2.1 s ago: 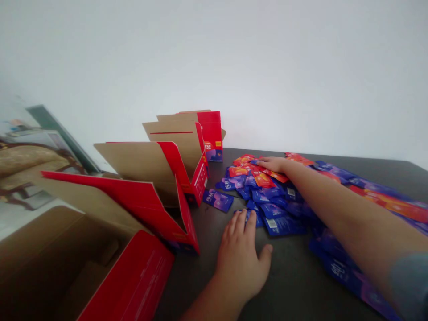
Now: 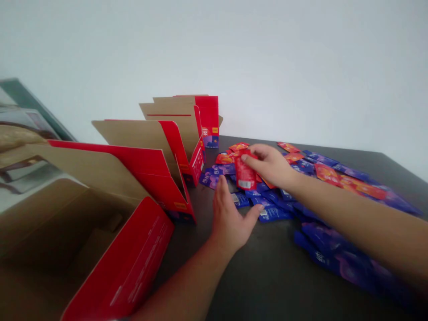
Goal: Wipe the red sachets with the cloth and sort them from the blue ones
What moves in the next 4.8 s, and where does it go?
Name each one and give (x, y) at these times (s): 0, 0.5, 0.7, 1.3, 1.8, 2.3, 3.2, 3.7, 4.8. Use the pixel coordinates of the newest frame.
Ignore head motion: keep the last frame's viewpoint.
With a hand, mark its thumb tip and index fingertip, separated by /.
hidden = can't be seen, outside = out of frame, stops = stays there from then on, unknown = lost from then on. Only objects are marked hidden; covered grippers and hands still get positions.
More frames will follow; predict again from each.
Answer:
red sachet: (245, 172) (231, 186) (225, 192) (225, 191) (236, 201) (236, 200) (234, 203) (245, 213) (290, 257)
blue sachet with purple print: (210, 179) (210, 179) (211, 178) (234, 184) (242, 184) hidden hidden hidden hidden
right hand: (244, 155)/(246, 159) (201, 179)/(204, 165) (211, 182)/(210, 168) (233, 185)/(230, 170) (242, 192)/(240, 171) (250, 169)/(251, 157) (255, 181)/(253, 178) (318, 266)/(312, 216) (426, 276)/(421, 256)

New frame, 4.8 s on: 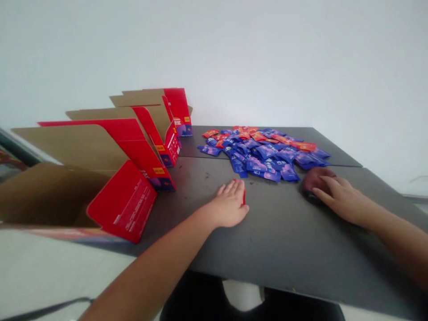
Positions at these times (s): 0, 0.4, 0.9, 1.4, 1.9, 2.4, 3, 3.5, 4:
red sachet: (243, 196) (258, 215) (256, 217) (257, 215) (258, 213) (256, 224) (256, 224) (254, 211) (251, 213)
brown cloth: (317, 183) (284, 208) (267, 200) (257, 201) (262, 208) (267, 205) (268, 201) (277, 187) (276, 210)
left hand: (248, 206)/(247, 183) (270, 240)/(262, 185) (262, 242)/(253, 182) unknown
right hand: (314, 188)/(317, 181) (303, 222)/(279, 204) (265, 204)/(267, 204) (263, 212)/(256, 193) (271, 212)/(260, 206) (277, 201)/(268, 195) (275, 196)/(270, 183) (282, 198)/(273, 189) (277, 226)/(263, 211)

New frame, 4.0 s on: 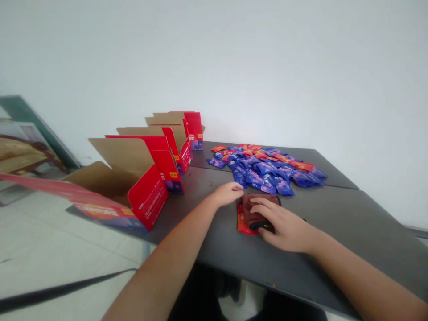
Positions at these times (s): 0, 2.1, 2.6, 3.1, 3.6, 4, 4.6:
brown cloth: (259, 211) (254, 212) (257, 211) (256, 228) (259, 210) stops
right hand: (264, 228)/(252, 215) (256, 215)/(248, 199) (258, 212)/(250, 204) (263, 226)/(246, 218) (259, 212)/(250, 209) (263, 213)/(252, 204) (256, 212)/(253, 213)

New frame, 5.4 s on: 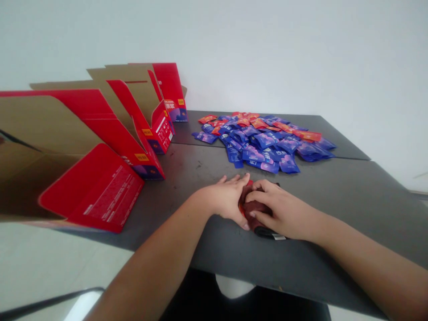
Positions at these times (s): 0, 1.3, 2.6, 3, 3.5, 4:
red sachet: (245, 203) (252, 206) (250, 195) (251, 208) (262, 214) (259, 181)
brown cloth: (261, 214) (265, 190) (252, 214) (261, 195) (274, 181) (272, 193)
left hand: (249, 232)/(249, 176) (248, 228)/(249, 175) (245, 228)/(252, 178) (250, 230)/(250, 175) (273, 238)/(266, 200) (254, 185)/(264, 177)
right hand: (255, 212)/(248, 207) (256, 190)/(252, 187) (252, 220)/(244, 218) (256, 194)/(252, 190) (273, 185)/(271, 174) (269, 195)/(265, 189)

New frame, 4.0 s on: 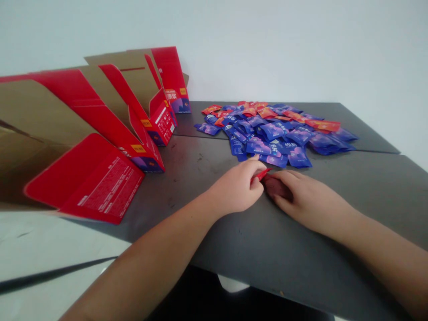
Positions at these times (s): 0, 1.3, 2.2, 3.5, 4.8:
red sachet: (262, 175) (262, 185) (261, 198) (265, 202) (265, 201)
brown cloth: (278, 188) (263, 208) (267, 203) (277, 186) (284, 194)
left hand: (256, 180)/(268, 171) (257, 227)/(266, 168) (261, 216)/(261, 164) (266, 223)/(260, 166) (267, 222)/(259, 164)
right hand: (273, 190)/(270, 184) (262, 217)/(253, 205) (267, 207)/(257, 197) (269, 190)/(265, 186) (274, 194)/(267, 183)

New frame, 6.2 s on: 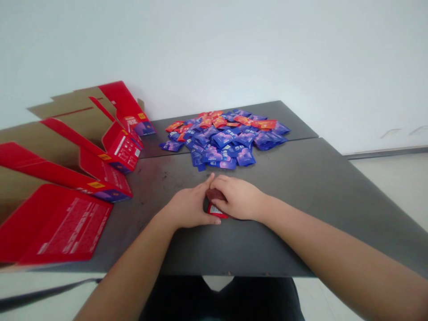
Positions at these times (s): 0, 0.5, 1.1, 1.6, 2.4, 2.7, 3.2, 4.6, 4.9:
red sachet: (217, 206) (219, 205) (222, 199) (223, 200) (224, 199) (220, 194) (224, 197) (162, 186) (162, 186)
brown cloth: (217, 195) (219, 194) (219, 198) (221, 187) (225, 189) (227, 201) (235, 180) (236, 179) (234, 177)
left hand: (218, 222)/(216, 176) (220, 220)/(214, 173) (221, 218)/(214, 172) (221, 218)/(212, 170) (221, 217)/(212, 171) (221, 216)/(213, 171) (231, 221)/(220, 181) (196, 144)/(189, 140) (205, 124)/(199, 120)
right hand: (215, 200)/(213, 195) (215, 199)/(213, 193) (216, 202)/(212, 202) (217, 190)/(213, 185) (220, 192)/(217, 190) (220, 204)/(212, 200) (224, 176)/(226, 171) (225, 172)/(226, 169) (227, 172)/(226, 169)

